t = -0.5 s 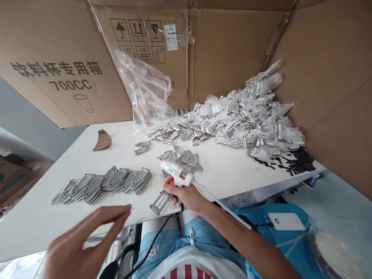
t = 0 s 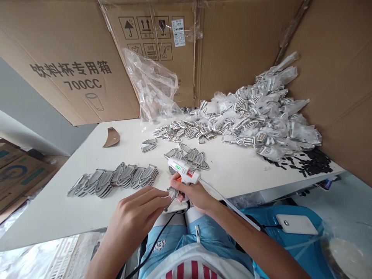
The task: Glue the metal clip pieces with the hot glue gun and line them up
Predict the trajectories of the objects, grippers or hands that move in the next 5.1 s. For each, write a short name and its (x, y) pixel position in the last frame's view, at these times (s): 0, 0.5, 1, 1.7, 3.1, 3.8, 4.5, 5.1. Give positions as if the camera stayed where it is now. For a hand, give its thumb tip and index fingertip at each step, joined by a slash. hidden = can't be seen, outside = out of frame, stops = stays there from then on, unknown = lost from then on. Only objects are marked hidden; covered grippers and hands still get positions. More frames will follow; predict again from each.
white hot glue gun: (185, 172) (185, 171) (186, 169) (187, 169) (185, 176) (181, 185) (183, 187) (184, 188)
silver metal clip piece: (171, 196) (173, 193) (173, 191) (172, 193) (151, 185) (144, 183) (145, 186) (144, 188)
left hand: (165, 203)/(171, 204) (166, 202)/(173, 200) (170, 201)/(175, 198) (170, 197)/(172, 193) (155, 188)/(150, 184) (147, 185)/(142, 180) (148, 189)/(143, 184) (149, 192)/(144, 185)
right hand: (170, 181)/(174, 183) (170, 181)/(173, 184) (171, 178)/(174, 182) (172, 179)/(175, 180) (171, 184)/(175, 192) (167, 195)/(167, 206) (167, 196)/(170, 206) (167, 198)/(172, 207)

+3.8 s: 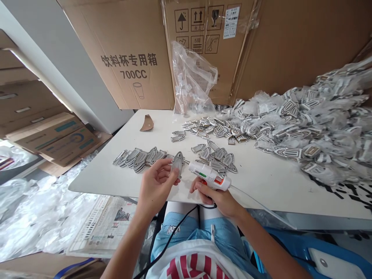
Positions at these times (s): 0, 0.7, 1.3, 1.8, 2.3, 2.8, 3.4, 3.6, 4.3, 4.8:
silver metal clip piece: (177, 166) (179, 168) (179, 170) (178, 169) (177, 165) (178, 162) (175, 162) (170, 164) (174, 178) (175, 174)
left hand: (181, 168)/(175, 163) (183, 172)/(177, 167) (184, 174)/(178, 167) (182, 175)/(177, 168) (180, 171)/(176, 164) (181, 171)/(181, 163) (179, 166)/(171, 162) (180, 167)/(174, 164) (177, 170)/(167, 168) (175, 168)/(164, 162)
right hand: (196, 182)/(193, 192) (196, 183)/(196, 194) (196, 185)/(198, 195) (196, 184)/(199, 195) (195, 181)/(196, 190) (196, 180)/(191, 181) (199, 183)/(196, 188) (197, 184)/(197, 192) (198, 180)/(199, 191) (194, 185)/(196, 197)

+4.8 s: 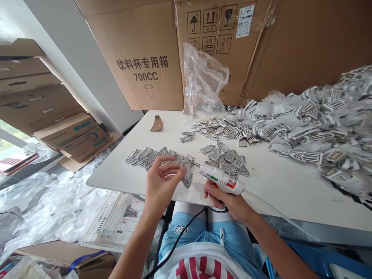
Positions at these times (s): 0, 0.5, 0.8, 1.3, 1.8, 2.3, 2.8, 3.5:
silver metal clip piece: (187, 174) (188, 177) (188, 177) (189, 178) (189, 178) (187, 166) (190, 163) (190, 160)
left hand: (187, 167)/(176, 161) (190, 169)/(178, 161) (190, 169)/(177, 161) (190, 171)/(176, 163) (190, 172)/(178, 164) (188, 170)/(181, 166) (189, 172)/(191, 170) (187, 164)/(183, 169)
right hand: (206, 185)/(207, 197) (205, 186)/(207, 200) (204, 186)/(206, 198) (205, 187)/(206, 196) (205, 188)/(206, 196) (204, 185)/(204, 191) (205, 184)/(204, 188) (207, 183)/(208, 186)

